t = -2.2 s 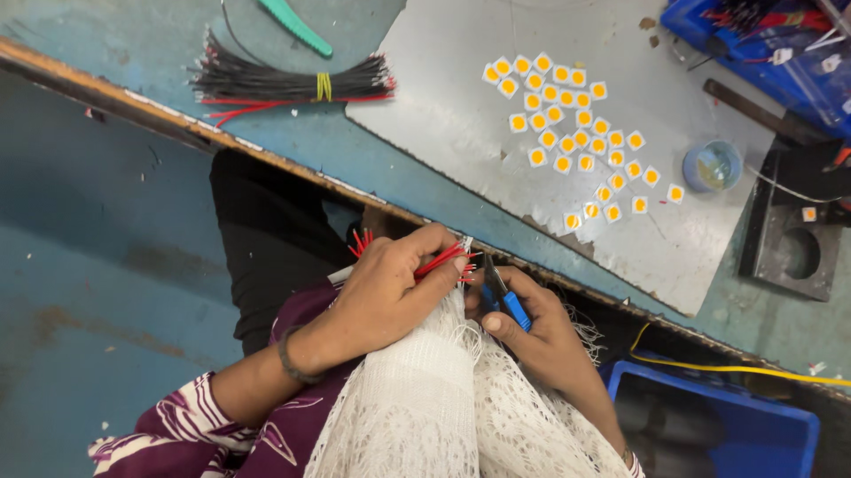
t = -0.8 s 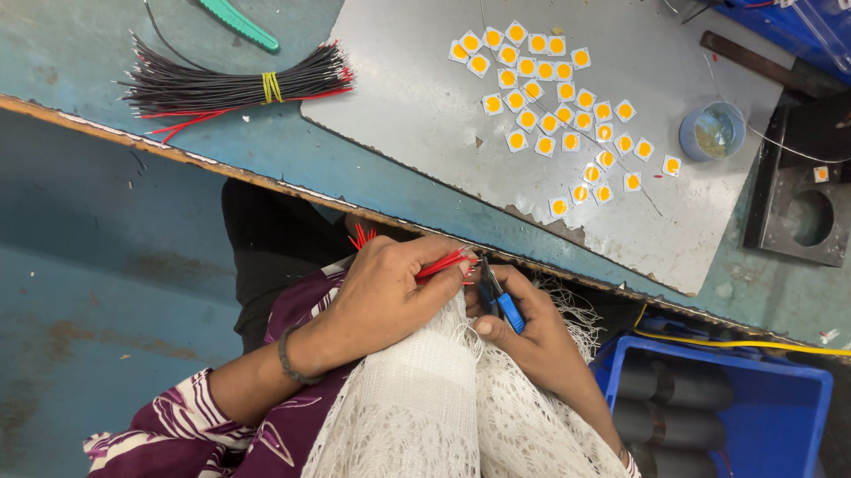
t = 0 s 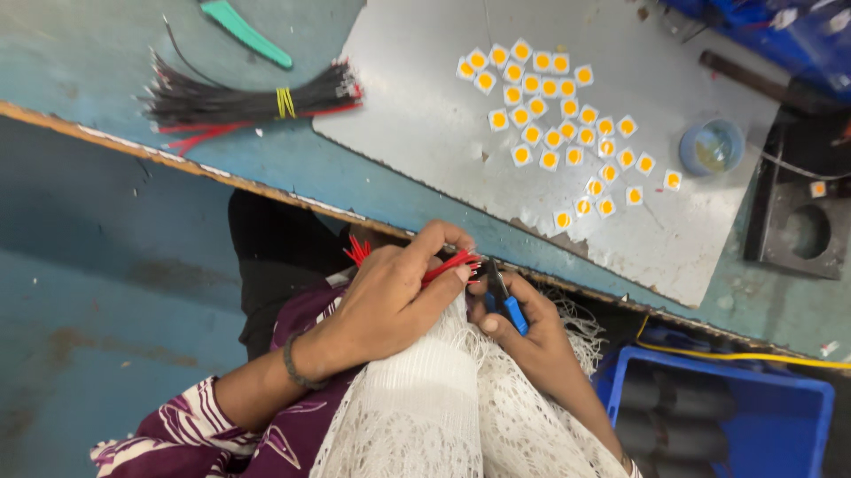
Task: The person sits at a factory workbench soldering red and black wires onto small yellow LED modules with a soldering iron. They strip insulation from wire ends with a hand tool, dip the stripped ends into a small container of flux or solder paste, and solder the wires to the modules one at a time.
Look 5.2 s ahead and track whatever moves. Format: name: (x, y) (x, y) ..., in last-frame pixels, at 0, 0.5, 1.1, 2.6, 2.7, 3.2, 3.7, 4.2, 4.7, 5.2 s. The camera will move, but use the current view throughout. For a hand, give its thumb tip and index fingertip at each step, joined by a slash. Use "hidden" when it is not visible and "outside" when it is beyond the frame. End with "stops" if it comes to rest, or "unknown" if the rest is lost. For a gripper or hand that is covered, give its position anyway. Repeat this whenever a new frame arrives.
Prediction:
blue-handled wire cutters: (504, 300) (507, 302) (497, 307) (488, 316) (490, 315) (489, 310) (508, 299) stops
left hand: (460, 272)/(460, 253) (464, 268)/(456, 266) (454, 278)/(462, 267) (448, 282)/(447, 269) (450, 281)/(450, 270) (449, 281)/(453, 268) (463, 266)/(458, 265) (465, 271)/(468, 265) (466, 269)/(470, 259) (469, 278)/(476, 252)
right hand: (479, 320)/(477, 291) (483, 329)/(479, 284) (474, 335)/(471, 295) (454, 346)/(458, 297) (458, 344)/(461, 296) (459, 330)/(463, 303) (481, 329)/(478, 283) (478, 336)/(479, 291) stops

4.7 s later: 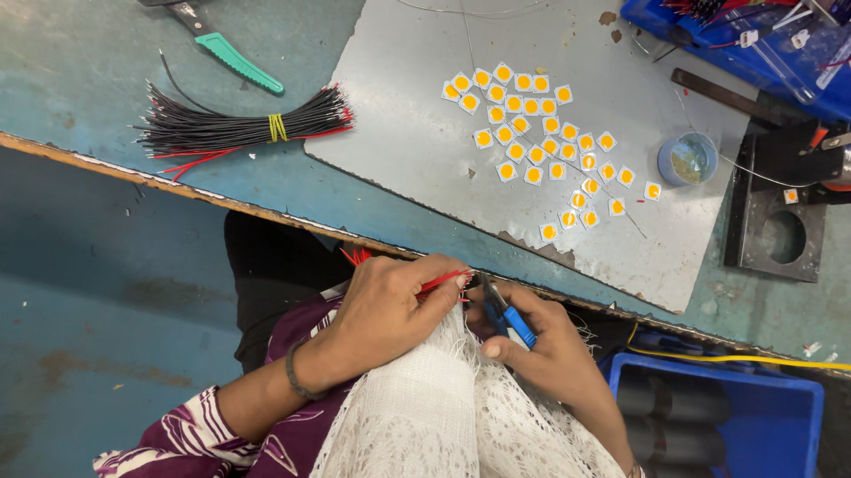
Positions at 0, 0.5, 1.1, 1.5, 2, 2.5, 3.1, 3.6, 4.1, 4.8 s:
bunch of red wires: (428, 284) (436, 290) (437, 289) (445, 279) (441, 288) stops

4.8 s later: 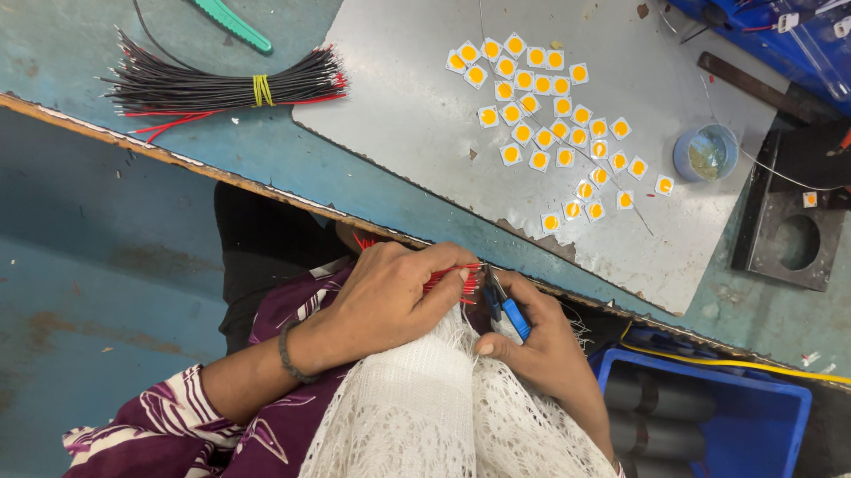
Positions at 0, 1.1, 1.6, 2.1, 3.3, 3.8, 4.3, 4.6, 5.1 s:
bunch of red wires: (435, 279) (384, 250) (381, 210) (242, 126) hidden (448, 144) (413, 158) (435, 183) (458, 215)
blue-handled wire cutters: (503, 304) (556, 332) (711, 303) (699, 273) (695, 284) stops
left hand: (459, 275)/(468, 267) (386, 251)/(392, 257) (373, 172)/(413, 192) (187, 48)/(217, 67) unknown
right hand: (472, 352)/(476, 281) (535, 339)/(518, 293) (689, 292)/(728, 281) (681, 290)/(704, 277) (424, 231)/(421, 202) (445, 164)/(419, 160) (436, 171)/(405, 160) (452, 193)/(455, 149) (459, 225)/(479, 189)

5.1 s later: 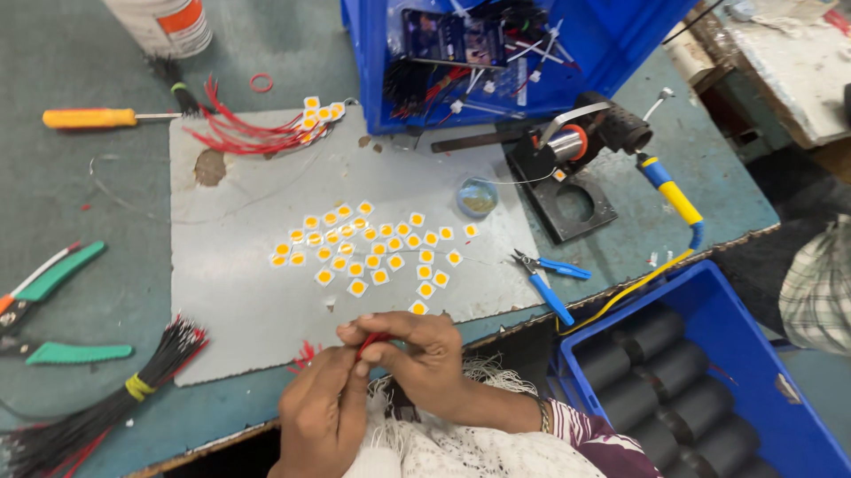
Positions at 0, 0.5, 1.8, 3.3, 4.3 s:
bunch of red wires: (363, 345) (377, 355) (374, 329) (384, 330) (383, 326)
left hand: (360, 360)/(361, 348) (384, 361)/(384, 354) (380, 339)/(391, 319) (390, 341)/(397, 319) (389, 337)/(400, 332)
right hand: (370, 351)/(362, 318) (392, 346)/(384, 327) (389, 325)/(381, 268) (405, 313)/(408, 271) (395, 322)/(385, 287)

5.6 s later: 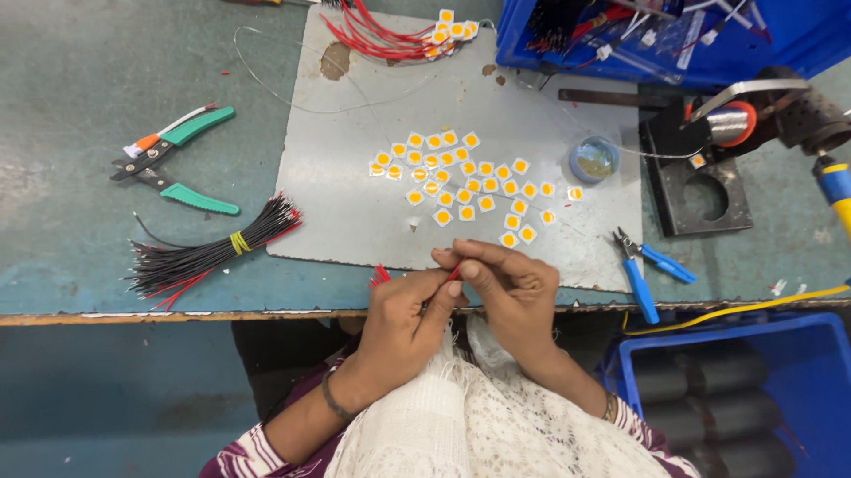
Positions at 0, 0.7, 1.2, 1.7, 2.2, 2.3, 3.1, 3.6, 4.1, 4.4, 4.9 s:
bunch of red wires: (447, 279) (344, 270) (350, 272) (436, 297) (438, 306) stops
small blue flux container: (593, 158) (593, 158) (598, 168) (489, 264) (480, 277) (479, 278) (479, 277) (487, 271) (485, 272) (483, 272) (477, 282)
left hand: (456, 285)/(459, 285) (369, 265)/(367, 260) (384, 263)/(382, 265) (448, 299)/(434, 310) (453, 303)/(440, 316) (455, 302)/(442, 315) (462, 297)/(447, 311) (466, 301)/(459, 300) (467, 304)/(455, 303) stops
right hand: (466, 267)/(458, 245) (588, 203)/(655, 147) (573, 195)/(640, 118) (491, 305)/(517, 221) (484, 312)/(503, 228) (481, 315)/(502, 229) (482, 312)/(501, 223) (498, 307)/(520, 212) (490, 308)/(520, 214) (485, 310)/(519, 216) (479, 321)/(501, 227)

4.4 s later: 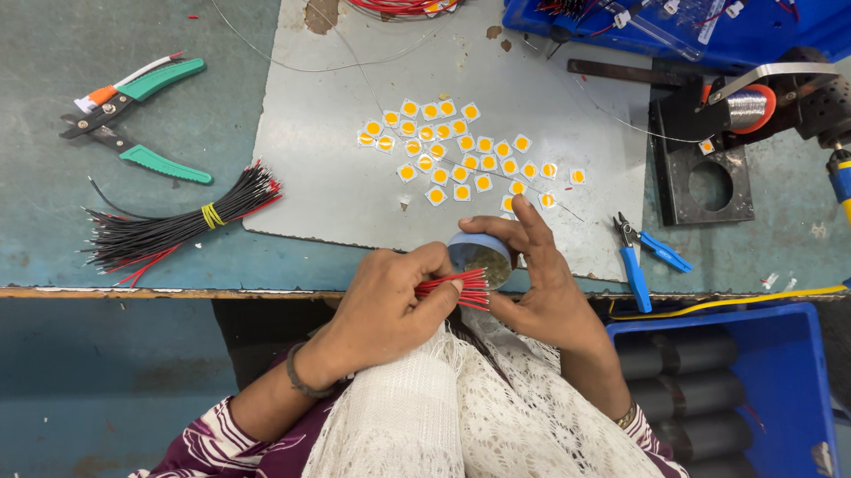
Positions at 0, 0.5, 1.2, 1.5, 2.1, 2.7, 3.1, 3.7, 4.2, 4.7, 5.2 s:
bunch of red wires: (429, 285) (430, 286) (428, 285) (424, 281) (422, 279) (426, 280) (422, 279) (410, 280) (398, 278) (407, 279) (407, 283)
small blue flux container: (479, 262) (470, 270) (476, 262) (486, 258) (476, 262) (467, 265) (474, 259) (471, 259) (462, 257) (457, 264) (452, 265)
left hand: (456, 285)/(442, 287) (453, 287)/(440, 289) (450, 281)/(437, 286) (449, 281)/(436, 283) (444, 277)/(433, 281) (450, 277)/(437, 275) (445, 277)/(434, 277) (437, 278)/(430, 278) (423, 277)/(419, 274) (434, 277)/(423, 267) (429, 283)/(412, 274)
right hand: (475, 291)/(517, 198) (468, 303)/(498, 209) (477, 294)/(512, 201) (486, 289)/(532, 196) (474, 295)/(515, 199) (463, 300)/(497, 204) (472, 291)/(514, 195) (472, 291)/(512, 196) (463, 288)/(501, 194) (458, 295)/(496, 198) (448, 294)/(488, 203)

